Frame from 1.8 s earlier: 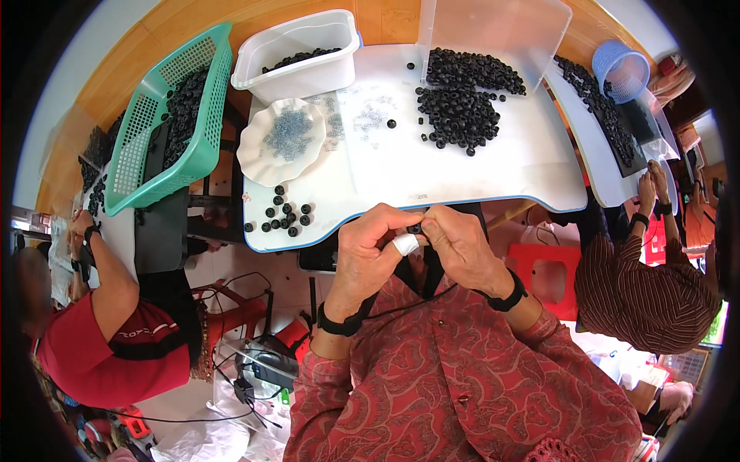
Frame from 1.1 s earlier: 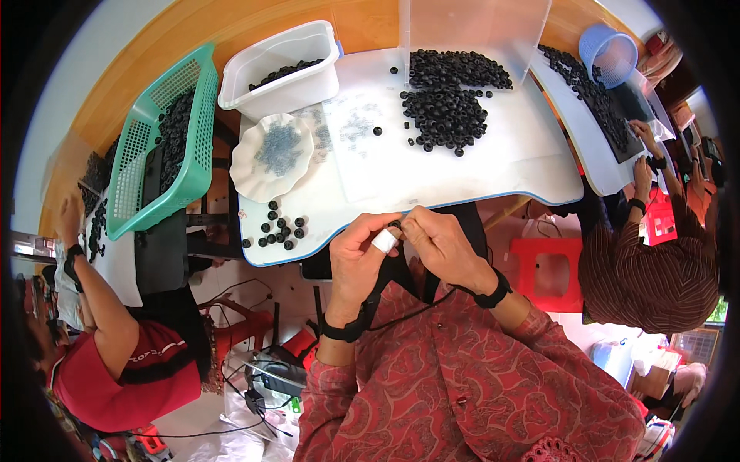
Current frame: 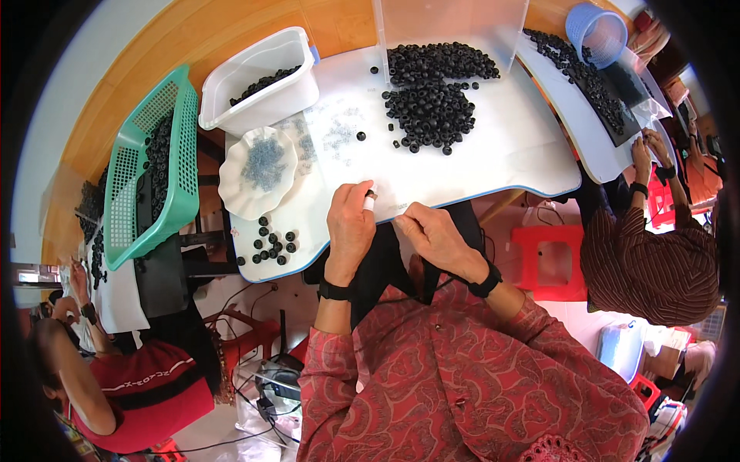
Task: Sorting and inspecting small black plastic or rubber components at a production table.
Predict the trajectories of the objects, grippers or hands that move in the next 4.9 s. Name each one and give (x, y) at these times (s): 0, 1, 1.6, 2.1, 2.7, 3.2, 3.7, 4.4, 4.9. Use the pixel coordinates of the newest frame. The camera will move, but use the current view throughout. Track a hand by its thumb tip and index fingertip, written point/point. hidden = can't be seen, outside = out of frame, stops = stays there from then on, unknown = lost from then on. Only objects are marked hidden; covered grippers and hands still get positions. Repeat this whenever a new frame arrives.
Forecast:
round black plastic cap: (372, 194) hidden hidden hidden (376, 214) (378, 220) (337, 164) hidden hidden
left hand: (362, 204)/(371, 187) (373, 223)/(383, 212) (387, 230)/(381, 215) (383, 228)/(383, 216) (368, 218)/(371, 202) (375, 227)/(376, 210) (324, 166)/(332, 158) (337, 189)/(342, 180) (374, 202)/(380, 191)
right hand: (401, 220)/(407, 223) (397, 207)/(398, 208) (355, 220)/(347, 220) (364, 213)/(357, 207) (389, 217)/(387, 211) (390, 223)/(393, 224) (424, 197)/(428, 195) (413, 208)/(413, 202) (408, 204)/(412, 202)

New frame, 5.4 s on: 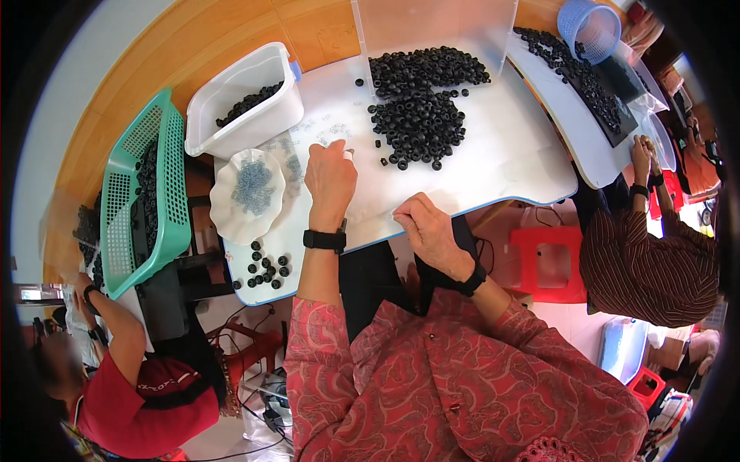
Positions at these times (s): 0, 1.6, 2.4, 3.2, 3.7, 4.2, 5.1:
round black plastic cap: hidden (366, 241) (373, 246) (375, 247) (372, 247) (371, 247) (350, 247)
left hand: (343, 155)/(341, 147) (367, 248)/(362, 226) (368, 247)/(370, 230) (374, 246)/(380, 234) (362, 245)/(373, 232) (366, 246)/(372, 232) (347, 247)/(353, 235)
right hand: (400, 217)/(403, 215) (405, 226)/(406, 225) (389, 246)/(391, 246) (386, 245)/(393, 248) (389, 250)/(387, 246) (388, 255)/(380, 251) (396, 199)/(384, 190)

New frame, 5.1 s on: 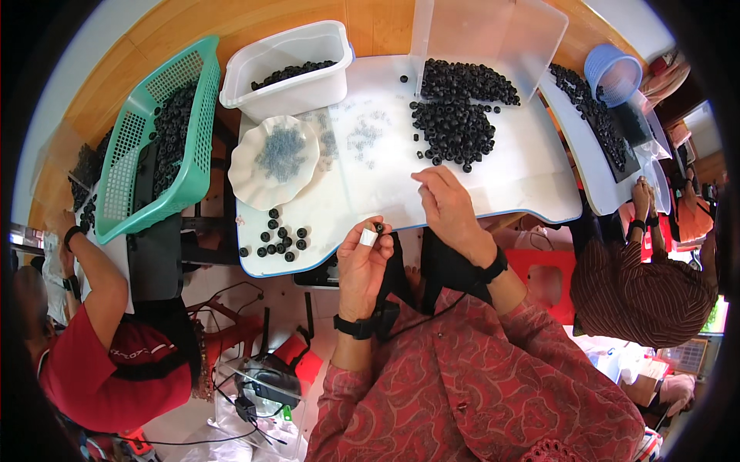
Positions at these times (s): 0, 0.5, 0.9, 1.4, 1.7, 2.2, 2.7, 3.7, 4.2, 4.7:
round black plastic cap: (379, 228) (379, 226) (381, 227) (381, 228) (382, 227) (397, 227) (403, 236) stops
small black insert: (420, 155) (419, 160) (412, 173) (413, 170) (402, 203) (411, 221) (416, 231) (413, 240) stops
left hand: (372, 228)/(379, 219) (372, 228)/(378, 216) (373, 228)/(378, 215) (373, 233)/(380, 217) (376, 232)/(380, 216) (388, 229)/(397, 217) (394, 239)/(404, 226) stops
right hand: (428, 190)/(419, 179) (425, 164)/(421, 159) (420, 175)/(416, 170) (418, 174)/(416, 168) (412, 205)/(406, 198) (418, 226)/(413, 216) (425, 235)/(421, 226) (423, 243)/(419, 230) stops

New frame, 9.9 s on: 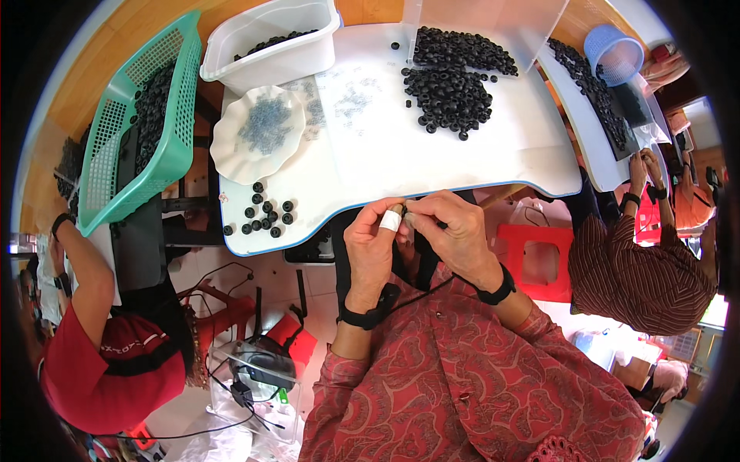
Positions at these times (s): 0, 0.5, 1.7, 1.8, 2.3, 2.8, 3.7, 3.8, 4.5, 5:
round black plastic cap: (402, 210) (405, 211) (400, 207) (399, 203) (393, 193) (391, 193) hidden hidden hidden hidden
left hand: (397, 213)/(401, 200) (397, 212)/(402, 199) (391, 210)/(398, 198) (390, 205)/(398, 192) (386, 194)/(393, 184) (384, 192)/(390, 183) (386, 187)/(397, 178) (386, 189)/(397, 180) stops
right hand: (418, 214)/(415, 205) (420, 216)/(416, 206) (407, 216)/(407, 207) (407, 211)/(407, 203) (403, 199)/(402, 195) (403, 199)/(403, 194) stops

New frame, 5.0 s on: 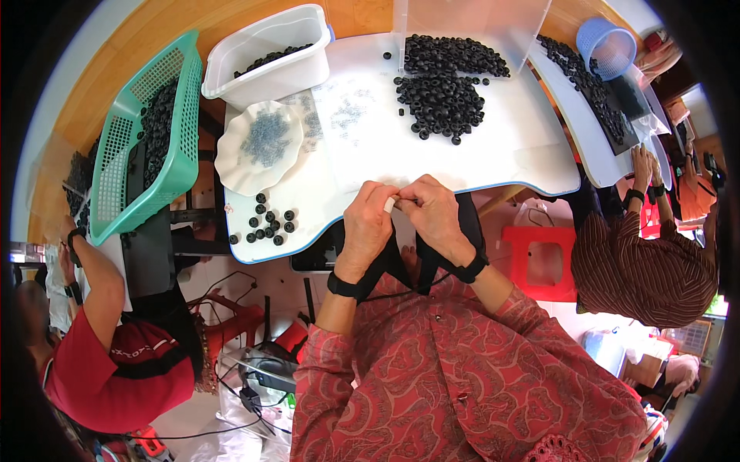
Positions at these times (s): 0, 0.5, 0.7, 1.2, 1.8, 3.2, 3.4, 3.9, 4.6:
round black plastic cap: hidden (398, 206) (401, 210) (386, 221) (372, 229) (432, 250) (431, 251) (428, 256) (418, 258)
small black insert: hidden (405, 206) (407, 211) (398, 220) (379, 228) hidden hidden (435, 260) (425, 265)
left hand: (386, 199)/(395, 189) (391, 207)/(395, 194) (391, 213)/(395, 198) (377, 228)/(383, 209) (363, 236)/(369, 217) (425, 253)/(432, 239) (424, 253)/(431, 241) (421, 261)/(425, 244) (409, 261)/(414, 245)
right hand: (401, 199)/(402, 197) (412, 210)/(411, 199) (415, 215)/(415, 206) (407, 224)/(405, 215) (387, 232)/(385, 224) (441, 256)/(441, 251) (440, 258)/(442, 253) (440, 266)/(443, 256) (436, 262)/(429, 253)

